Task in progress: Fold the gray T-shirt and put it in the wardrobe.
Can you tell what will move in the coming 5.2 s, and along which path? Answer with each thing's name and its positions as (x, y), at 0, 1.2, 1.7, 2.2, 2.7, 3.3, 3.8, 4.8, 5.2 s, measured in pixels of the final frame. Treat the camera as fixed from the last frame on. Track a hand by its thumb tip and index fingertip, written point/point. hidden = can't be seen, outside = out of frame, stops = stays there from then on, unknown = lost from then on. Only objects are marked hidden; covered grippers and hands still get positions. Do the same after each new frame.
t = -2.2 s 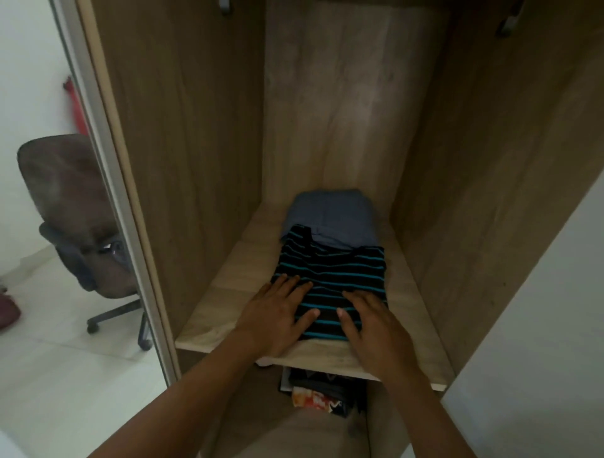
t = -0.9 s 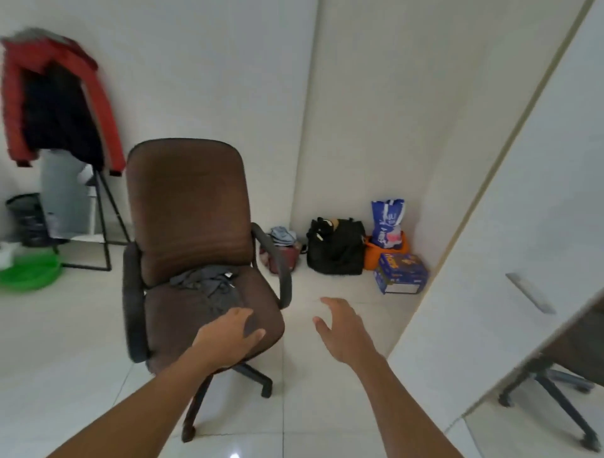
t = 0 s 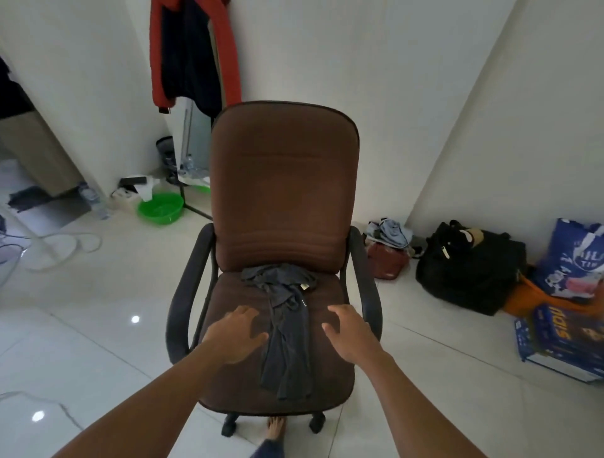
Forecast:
gray Indonesia print T-shirt: (286, 326) (284, 302) (290, 274) (348, 271) (443, 133) hidden (354, 85) hidden hidden
left hand: (269, 331)/(258, 307) (277, 276)/(282, 266) (269, 219)/(276, 218) (297, 87)/(278, 85) unknown
right hand: (323, 321)/(328, 304) (314, 275)/(313, 267) (338, 221)/(335, 215) (465, 185)/(475, 146) unknown

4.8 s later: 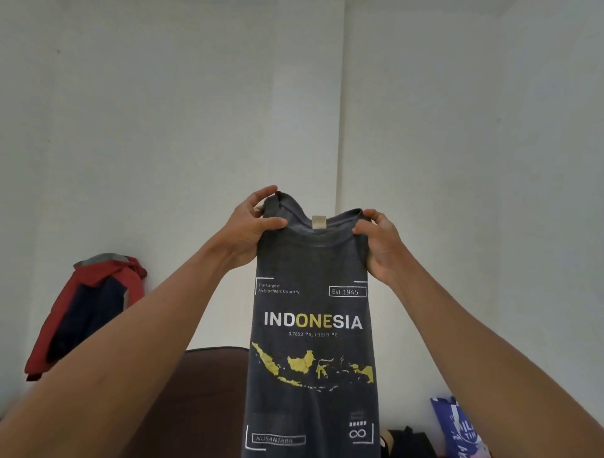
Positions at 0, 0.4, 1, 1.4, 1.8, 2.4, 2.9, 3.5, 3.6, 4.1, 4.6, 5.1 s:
gray Indonesia print T-shirt: (311, 349) (312, 358) (278, 427) (238, 449) (210, 443) outside outside outside outside outside outside outside
left hand: (288, 223)/(283, 191) (282, 229)/(278, 220) (246, 316)/(257, 315) (218, 339)/(224, 345) (202, 352)/(205, 364) (197, 407)/(200, 431) outside outside outside outside outside outside
right hand: (348, 230)/(355, 213) (339, 234)/(350, 231) (301, 310)/(294, 311) (283, 332)/(269, 343) (247, 346)/(235, 359) (239, 405)/(224, 425) outside outside outside outside outside outside

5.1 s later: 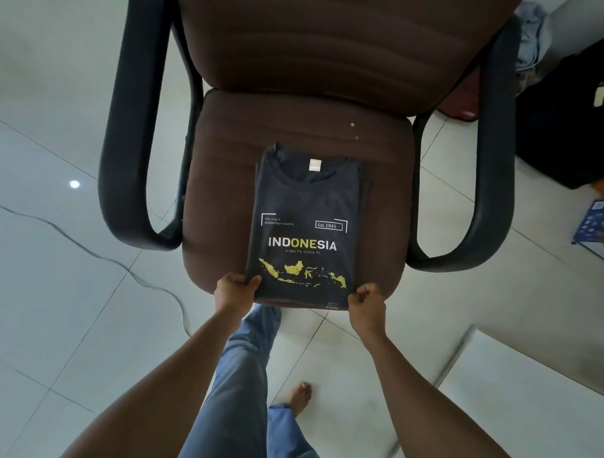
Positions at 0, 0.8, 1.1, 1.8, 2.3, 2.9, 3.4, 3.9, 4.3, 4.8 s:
gray Indonesia print T-shirt: (305, 231) (304, 225) (304, 226) (306, 222) (304, 223) (307, 225) (307, 229) (395, 427) outside hidden
left hand: (258, 277)/(254, 288) (270, 186)/(279, 164) (269, 187)/(269, 164) (273, 225)/(258, 225) (252, 271)/(248, 279) (277, 246)/(267, 223) (278, 240)/(283, 225) (377, 417)/(410, 379) outside unknown
right hand: (353, 297)/(356, 295) (346, 190)/(358, 170) (353, 176)/(361, 162) (348, 224)/(350, 236) (346, 281)/(347, 283) (332, 243)/(352, 230) (340, 248)/(351, 227) outside/(441, 440) outside unknown

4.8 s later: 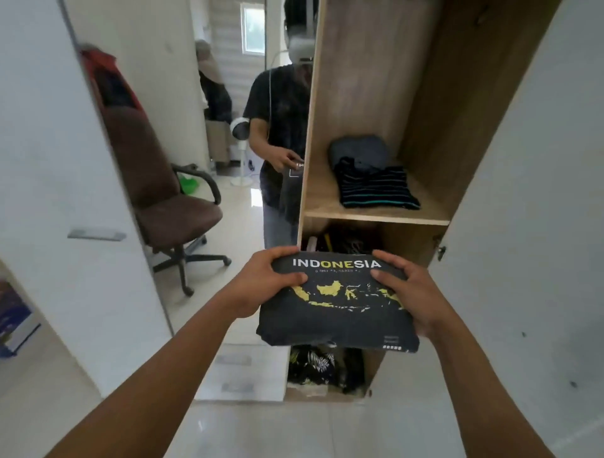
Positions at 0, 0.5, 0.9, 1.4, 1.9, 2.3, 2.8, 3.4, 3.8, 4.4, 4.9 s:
gray Indonesia print T-shirt: (336, 297) (404, 136) (384, 182) (380, 188) (384, 179) (382, 184) (382, 184) (382, 184) (382, 184) (382, 184) hidden
white wardrobe door: (533, 255) (533, 255) (533, 255) (533, 255) (533, 255) (533, 255) (533, 255) (533, 255) outside outside (476, 112)
left hand: (306, 279)/(301, 251) (377, 128)/(371, 106) (362, 187)/(352, 179) (354, 171)/(343, 158) (375, 179)/(363, 165) (379, 185)/(362, 177) (386, 192)/(372, 176) (469, 228)/(445, 175) outside outside (377, 195)/(403, 119)
right hand: (371, 273)/(371, 255) (432, 117)/(431, 101) (406, 187)/(402, 181) (399, 167)/(396, 156) (392, 174)/(391, 168) (388, 187)/(386, 182) (400, 187)/(398, 180) (511, 198)/(505, 176) outside outside (435, 197)/(444, 158)

